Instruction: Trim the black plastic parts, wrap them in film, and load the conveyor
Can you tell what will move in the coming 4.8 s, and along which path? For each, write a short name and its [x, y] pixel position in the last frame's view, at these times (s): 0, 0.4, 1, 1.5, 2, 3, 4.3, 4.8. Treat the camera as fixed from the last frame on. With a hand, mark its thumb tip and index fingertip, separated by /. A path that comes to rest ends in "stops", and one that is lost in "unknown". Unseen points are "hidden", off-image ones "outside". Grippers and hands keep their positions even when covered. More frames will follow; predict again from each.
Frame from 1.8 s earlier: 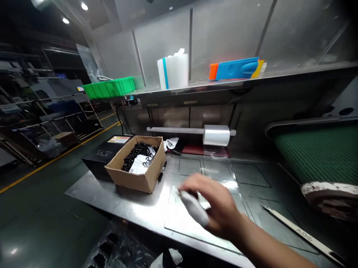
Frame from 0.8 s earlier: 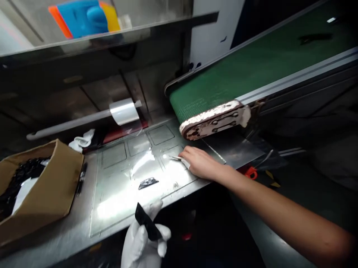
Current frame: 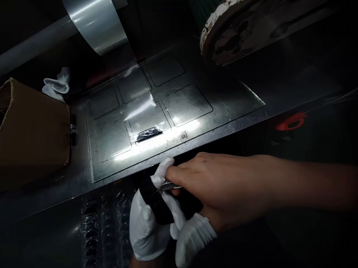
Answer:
cream craft knife marked A06: [172, 186] [170, 186] [172, 183] [183, 182] [221, 161] [200, 149] [174, 186] [176, 185]
glossy black plastic part: [156, 200] [155, 199] [157, 191] [168, 186] [179, 182] [174, 194] [147, 190] [149, 189]
left hand: [143, 207]/[158, 170] [143, 203]/[159, 171] [144, 193]/[160, 169] [160, 185]/[174, 165] [173, 183]/[186, 164] [173, 189]/[188, 181] [143, 190]/[146, 176] [147, 188]/[148, 174]
right hand: [187, 230]/[178, 194] [190, 215]/[180, 192] [181, 203]/[178, 184] [191, 198]/[190, 185] [220, 170]/[207, 172] [195, 161]/[188, 164] [193, 177]/[189, 183] [196, 179]/[189, 183]

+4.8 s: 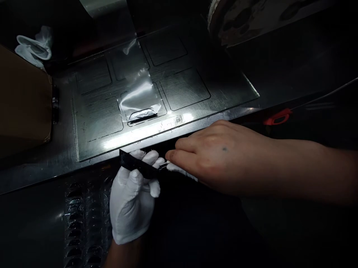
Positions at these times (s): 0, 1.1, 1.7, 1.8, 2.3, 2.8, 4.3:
cream craft knife marked A06: [168, 165] [178, 156] [238, 106] [235, 88] [228, 79] [232, 79] [232, 79]
glossy black plastic part: [140, 166] [145, 166] [152, 172] [155, 173] [157, 166] [179, 167] [180, 170]
left hand: [137, 165]/[139, 152] [141, 163]/[147, 153] [152, 177]/[157, 153] [156, 181]/[161, 154] [154, 175]/[160, 150] [187, 168]/[188, 145] [189, 167]/[190, 159]
right hand: [188, 159]/[180, 163] [195, 159]/[178, 156] [228, 110]/[213, 100] [230, 93]/[217, 83] [220, 83]/[215, 71] [240, 131]/[240, 123] unknown

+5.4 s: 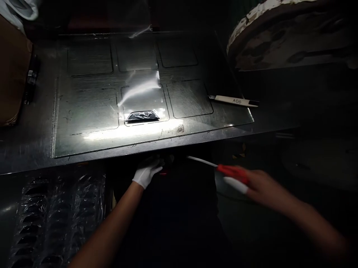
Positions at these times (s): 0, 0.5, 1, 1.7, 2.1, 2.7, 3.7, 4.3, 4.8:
cream craft knife marked A06: [234, 100] [234, 100] [234, 100] [234, 100] [234, 100] [234, 100] [229, 100] [214, 90] [143, 109]
glossy black plastic part: hidden hidden hidden [171, 174] [149, 175] [146, 111] [139, 103] stops
red air blow gun: [233, 174] [209, 165] [231, 181] [262, 143] [265, 141] stops
left hand: [157, 157]/[159, 155] [164, 157]/[164, 156] [148, 148]/[149, 147] [177, 176]/[174, 164] [154, 180]/[151, 164] [132, 159]/[129, 139] [125, 144]/[120, 125] [115, 107]/[113, 94] [125, 111]/[127, 104]
right hand: [232, 180]/[225, 172] [207, 170]/[209, 171] [223, 187]/[221, 188] [233, 143]/[230, 145] [176, 192]/[169, 183] [162, 119]/[161, 117] [231, 108]/[220, 96] [225, 101]/[212, 87] [166, 105]/[147, 104]

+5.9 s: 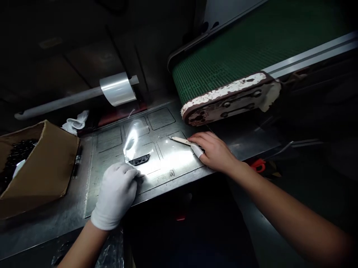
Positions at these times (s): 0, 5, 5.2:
glossy black plastic part: hidden [225, 41] [158, 172]
right hand: [202, 148]/[189, 139] [254, 56]/[233, 60] [187, 184]/[172, 184]

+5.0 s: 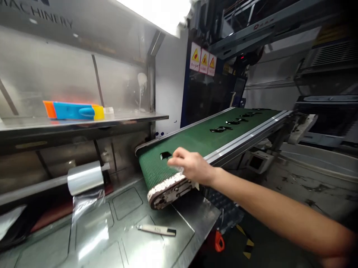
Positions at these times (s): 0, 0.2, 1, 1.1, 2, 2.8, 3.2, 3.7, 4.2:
glossy black plastic part: [166, 156] outside outside outside outside outside outside outside outside
right hand: [179, 164]/[171, 164] outside outside outside outside outside outside outside outside

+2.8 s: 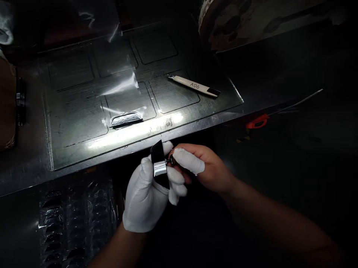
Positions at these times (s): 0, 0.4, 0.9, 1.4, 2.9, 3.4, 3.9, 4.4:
cream craft knife marked A06: [194, 86] [194, 86] [194, 86] [194, 86] [194, 86] [182, 93] [168, 123] [143, 174]
glossy black plastic part: [160, 165] [164, 161] [163, 175] [161, 178] hidden [167, 172] [108, 188] [119, 195]
left hand: [145, 155]/[170, 145] [145, 157]/[176, 148] [156, 176]/[170, 152] [171, 183]/[165, 165] unknown
right hand: [174, 153]/[175, 171] [179, 160]/[171, 158] [185, 175]/[171, 167] [170, 177]/[168, 170] [103, 113]/[70, 115] [196, 96]/[179, 86] unknown

